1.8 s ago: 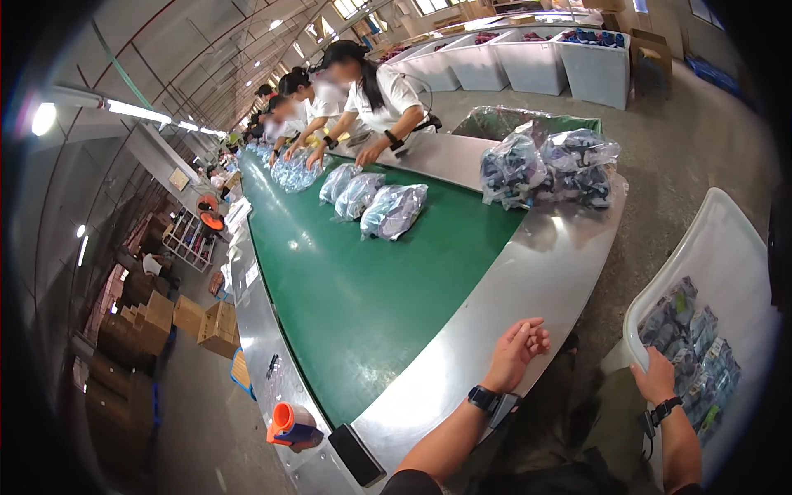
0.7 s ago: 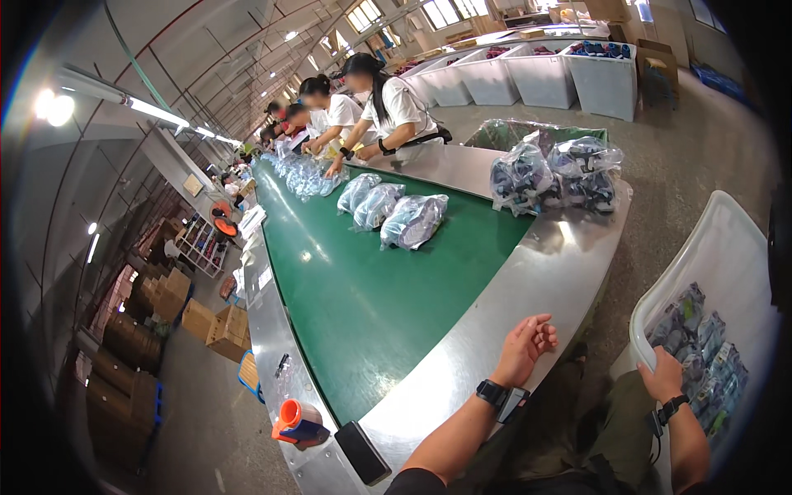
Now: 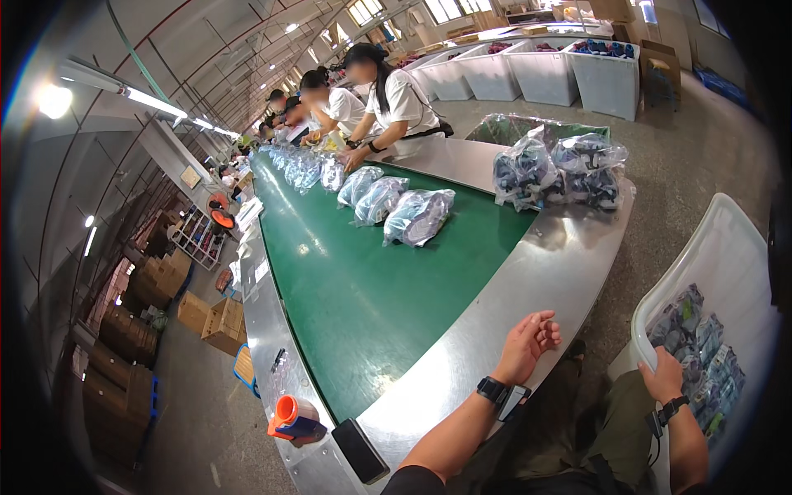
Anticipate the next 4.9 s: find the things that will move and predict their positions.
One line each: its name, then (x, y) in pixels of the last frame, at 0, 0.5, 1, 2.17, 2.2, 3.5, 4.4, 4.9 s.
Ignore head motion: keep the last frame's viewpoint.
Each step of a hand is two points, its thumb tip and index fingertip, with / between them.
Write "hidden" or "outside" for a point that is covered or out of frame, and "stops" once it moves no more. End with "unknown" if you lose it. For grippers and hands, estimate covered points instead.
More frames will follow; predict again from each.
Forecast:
bagged pair of blue and purple shoes: (418, 215) (418, 215) (418, 215) (443, 269) (442, 270) (643, 420) (686, 361) (685, 357)
left hand: (536, 317)/(552, 315) (538, 318)/(553, 316) (491, 260)/(496, 262) (454, 276)/(452, 271) (449, 274)/(449, 269) (592, 365)/(594, 362) (535, 337)/(534, 332) (537, 338)/(536, 333)
right hand: (644, 367)/(656, 358) (645, 369)/(657, 359) (641, 367)/(653, 360) (629, 367)/(642, 363) (629, 367)/(641, 363) (691, 372)/(680, 372) (703, 372)/(694, 382) (693, 370)/(687, 376)

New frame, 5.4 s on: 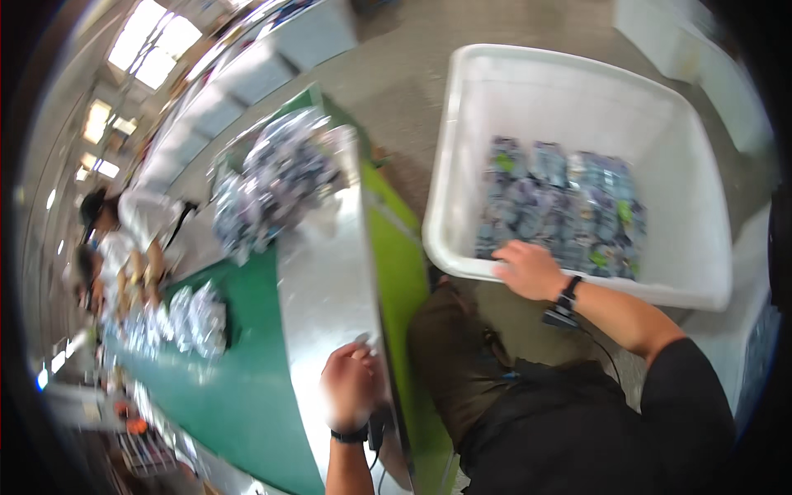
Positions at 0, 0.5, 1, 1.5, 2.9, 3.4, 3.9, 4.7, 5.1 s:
bagged pair of blue and purple shoes: (208, 319) (208, 319) (217, 307) (249, 312) (538, 218) (503, 202) stops
left hand: (357, 353)/(357, 345) (243, 325)/(231, 323) (263, 326)/(240, 326) (235, 337)/(248, 323) (321, 326)/(325, 322) (320, 330)/(324, 327) (315, 331)/(318, 326) (330, 324)/(335, 320) (259, 312)/(260, 308)
right hand: (502, 269)/(503, 257) (510, 266)/(511, 257) (510, 267)/(510, 258) (506, 269)/(508, 257) (590, 181)/(579, 178) (541, 200)/(548, 196) (538, 292)/(540, 269) (536, 292)/(538, 265) (548, 287)/(547, 260)

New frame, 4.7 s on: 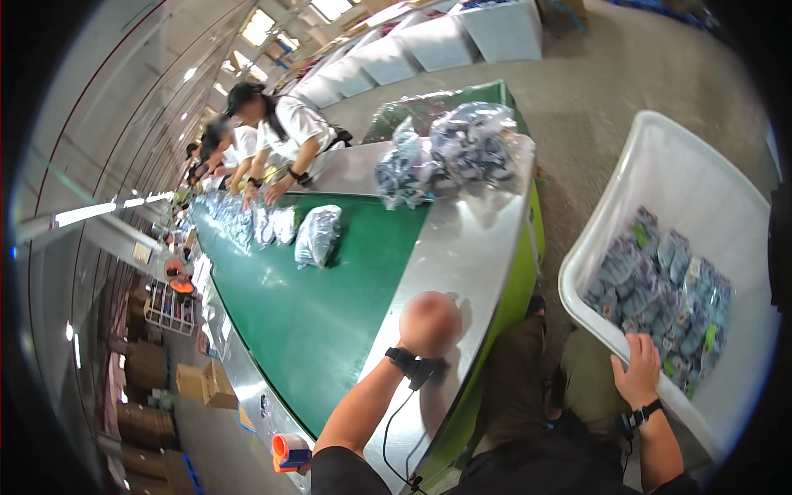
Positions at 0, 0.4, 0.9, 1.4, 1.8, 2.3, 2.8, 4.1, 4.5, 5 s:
bagged pair of blue and purple shoes: (318, 235) (318, 235) (334, 237) (340, 239) (368, 257) (370, 263) (474, 361) (713, 346) (699, 381) (699, 381)
left hand: (445, 301)/(449, 300) (381, 261)/(382, 258) (332, 237)/(324, 240) (363, 247)/(353, 249) (350, 264)/(370, 261) (345, 282)/(362, 267) (435, 348)/(458, 341) (494, 331)/(505, 325) (479, 331)/(492, 325) (440, 320)/(447, 314)
right hand: (618, 360)/(631, 337) (628, 361)/(640, 337) (627, 364)/(639, 342) (621, 362)/(636, 341) (618, 360)/(632, 340) (620, 358)/(633, 338) (634, 350)/(637, 336) (753, 346)/(750, 346) (730, 417)/(733, 416) (657, 364)/(659, 350)

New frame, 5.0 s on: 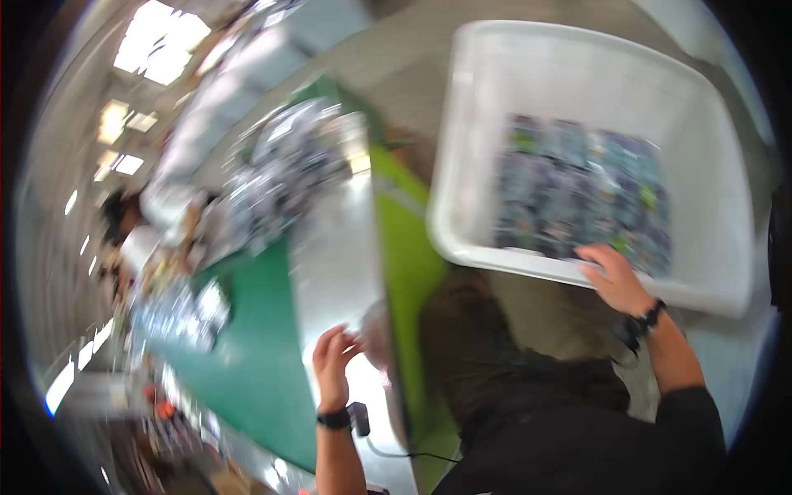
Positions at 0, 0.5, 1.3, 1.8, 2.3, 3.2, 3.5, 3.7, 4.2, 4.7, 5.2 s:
bagged pair of blue and purple shoes: (213, 306) (213, 306) (219, 299) (224, 300) (245, 320) (447, 349) (543, 348) (565, 349) (590, 359) (612, 357) (633, 360)
left hand: (337, 336)/(342, 326) (259, 329)/(258, 327) (233, 302)/(220, 308) (232, 325)/(236, 320) (241, 327)/(249, 318) (377, 344)/(418, 306) (456, 343)/(488, 303) (470, 347)/(500, 307) (503, 304)/(548, 301) (524, 303)/(555, 297) (552, 308)/(568, 314)
right hand: (590, 270)/(586, 254) (585, 262)/(587, 260) (599, 261)/(599, 264) (600, 258)/(601, 260) (591, 258)/(592, 260) (509, 342)/(504, 284) (569, 359)/(585, 291) (587, 363)/(604, 292) (609, 323)/(590, 297) (627, 326)/(610, 302) (644, 333)/(633, 314)

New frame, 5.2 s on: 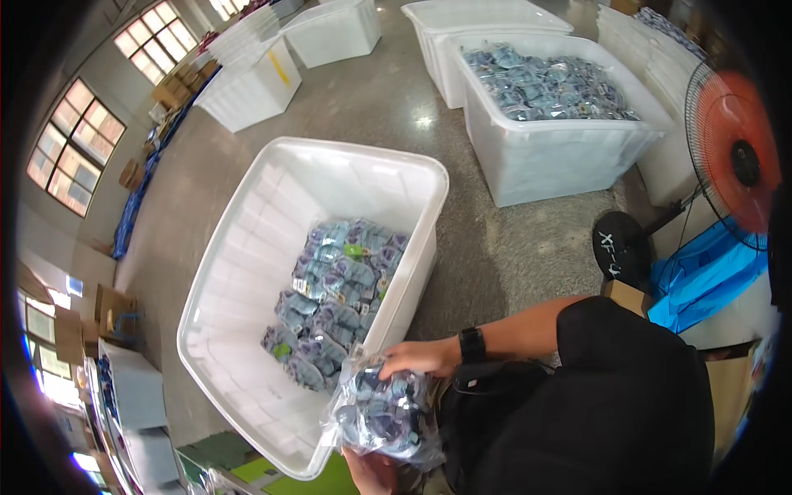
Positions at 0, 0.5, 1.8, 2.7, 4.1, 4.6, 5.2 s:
bagged pair of blue and purple shoes: (386, 412) (504, 161) hidden hidden hidden hidden hidden
left hand: (341, 450)/(361, 431) (334, 454)/(347, 437) (334, 484)/(342, 470) outside outside outside outside
right hand: (384, 379)/(372, 379) (526, 142)/(511, 145) (510, 126)/(508, 136) (316, 410)/(310, 407) (322, 414)/(322, 413) (339, 485)/(338, 482) outside/(351, 492)

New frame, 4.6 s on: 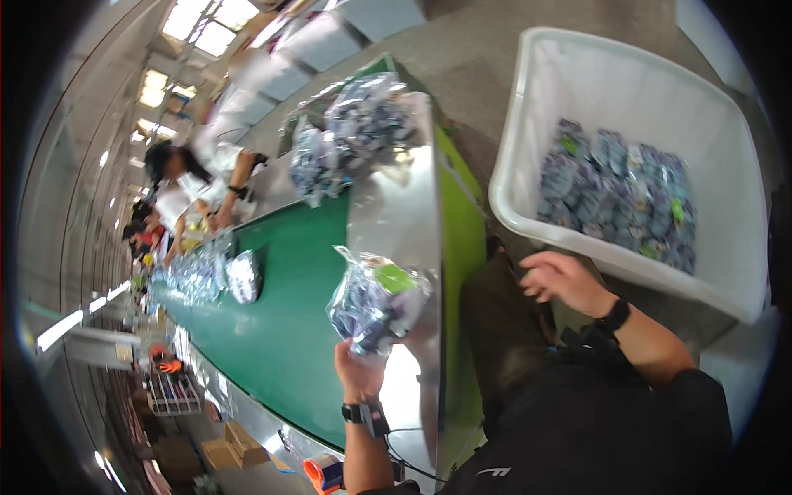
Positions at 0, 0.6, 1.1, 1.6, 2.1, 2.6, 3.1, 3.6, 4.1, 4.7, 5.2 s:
bagged pair of blue and purple shoes: (375, 301) (523, 311) (527, 313) (536, 302) (535, 335) (614, 317) (677, 200) (686, 244) hidden hidden hidden
bagged pair of blue and purple shoes: (244, 276) (244, 276) (244, 276) (244, 276) (244, 276) (244, 276) (244, 276) (244, 276) (244, 276) (244, 276) (267, 276)
left hand: (348, 338)/(366, 316) (472, 361)/(455, 327) (486, 366)/(447, 326) (486, 351)/(455, 315) (467, 353)/(482, 339) (570, 326)/(554, 294) (486, 315)/(482, 293) (441, 330)/(440, 313) (359, 312)/(357, 304) (285, 277)/(269, 282) (290, 283)/(268, 286)
right hand: (540, 272)/(529, 265) (543, 322)/(530, 287) (558, 321)/(539, 294) (567, 302)/(542, 285) (582, 276)/(563, 281) (603, 273)/(590, 284) (705, 211)/(705, 202) (676, 242)/(676, 233) (606, 237)/(604, 232) (613, 236)/(614, 232) (610, 235)/(612, 233)

